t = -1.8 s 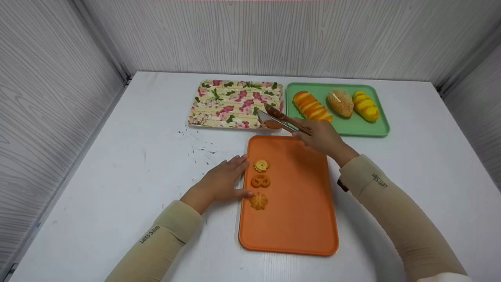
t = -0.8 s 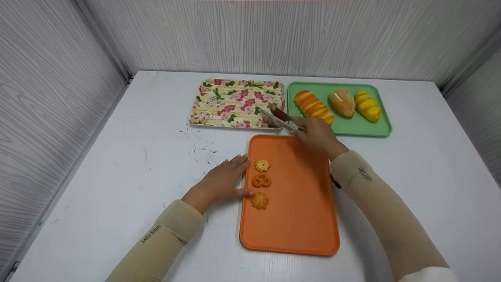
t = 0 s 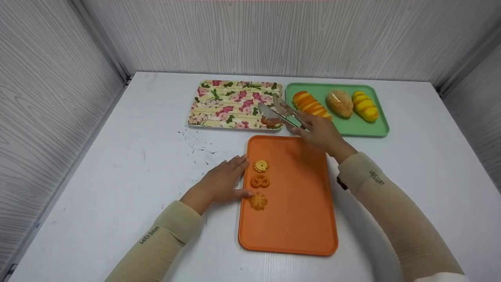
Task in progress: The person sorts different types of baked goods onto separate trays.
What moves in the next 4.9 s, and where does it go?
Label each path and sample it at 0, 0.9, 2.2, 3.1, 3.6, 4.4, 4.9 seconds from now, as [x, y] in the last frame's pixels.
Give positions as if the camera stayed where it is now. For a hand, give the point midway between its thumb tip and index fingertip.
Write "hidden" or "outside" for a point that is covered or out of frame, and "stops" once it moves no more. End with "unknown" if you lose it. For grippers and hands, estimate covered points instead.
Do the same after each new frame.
metal serving tongs: [287, 118] [287, 141] [283, 163] [283, 164] [283, 150] [281, 122] [286, 113]
round yellow ring cookie: [261, 166] [261, 166] [261, 166] [260, 168] [261, 155] hidden hidden
right hand: [290, 117] [290, 141] [286, 161] [285, 160] [288, 150] [281, 123] [284, 112]

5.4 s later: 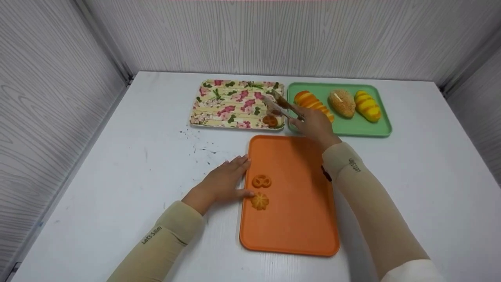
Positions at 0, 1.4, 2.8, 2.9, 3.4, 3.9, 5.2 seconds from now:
metal serving tongs: [288, 111] [292, 109] [285, 137] [284, 142] [284, 160] [283, 173] [284, 177]
right hand: [286, 109] [292, 107] [286, 135] [285, 139] [289, 159] [289, 171] [289, 173]

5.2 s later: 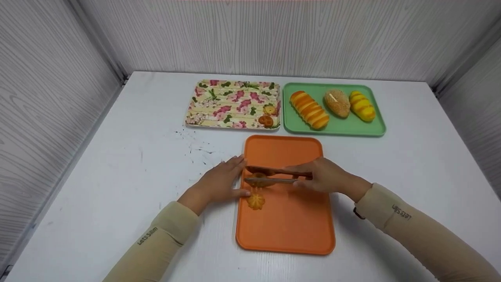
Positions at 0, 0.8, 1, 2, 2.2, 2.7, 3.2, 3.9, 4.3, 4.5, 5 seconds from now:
metal serving tongs: [280, 176] [280, 174] [280, 174] [278, 139] [276, 132] [271, 122] [269, 121] [269, 120] [271, 117] [271, 120] [276, 134]
golden pretzel cookie: [257, 181] [258, 178] [258, 178] hidden hidden hidden hidden hidden [249, 122] stops
right hand: [285, 173] [285, 171] [285, 171] [280, 139] [277, 131] [272, 121] [268, 119] [267, 117] [273, 116] [275, 119] [278, 132]

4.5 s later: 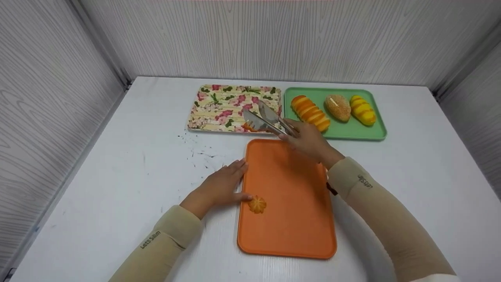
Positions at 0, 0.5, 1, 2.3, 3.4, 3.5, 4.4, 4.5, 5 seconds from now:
metal serving tongs: [272, 124] [277, 138] [281, 154] [280, 201] [281, 200] [282, 198] [287, 163] [287, 159] [279, 139]
flower-shaped swirl cookie: [257, 204] [257, 204] [257, 204] [257, 204] [258, 202] [260, 200] [265, 169] [263, 163] hidden
right hand: [276, 123] [279, 136] [286, 155] [286, 198] [287, 197] [289, 196] [293, 165] [292, 160] [281, 139]

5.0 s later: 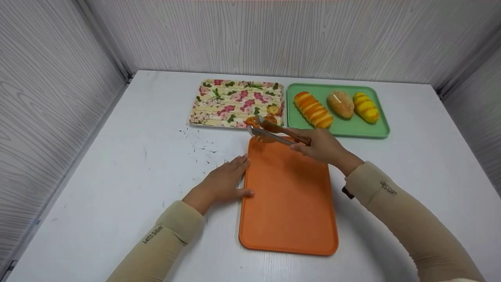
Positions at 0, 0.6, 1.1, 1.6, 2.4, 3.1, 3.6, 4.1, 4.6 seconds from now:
metal serving tongs: [282, 135] [276, 119] [274, 111] [275, 110] [273, 110] [281, 103] [307, 98] [332, 99] [359, 103]
right hand: [284, 135] [277, 120] [274, 112] [274, 109] [273, 110] [283, 102] [309, 99] [333, 98] [359, 101]

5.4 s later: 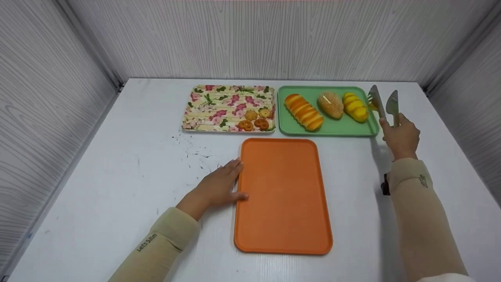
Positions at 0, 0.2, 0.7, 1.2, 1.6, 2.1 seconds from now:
metal serving tongs: [387, 114] [392, 117] [394, 123] stops
right hand: [385, 111] [390, 115] [392, 118] [391, 121] stops

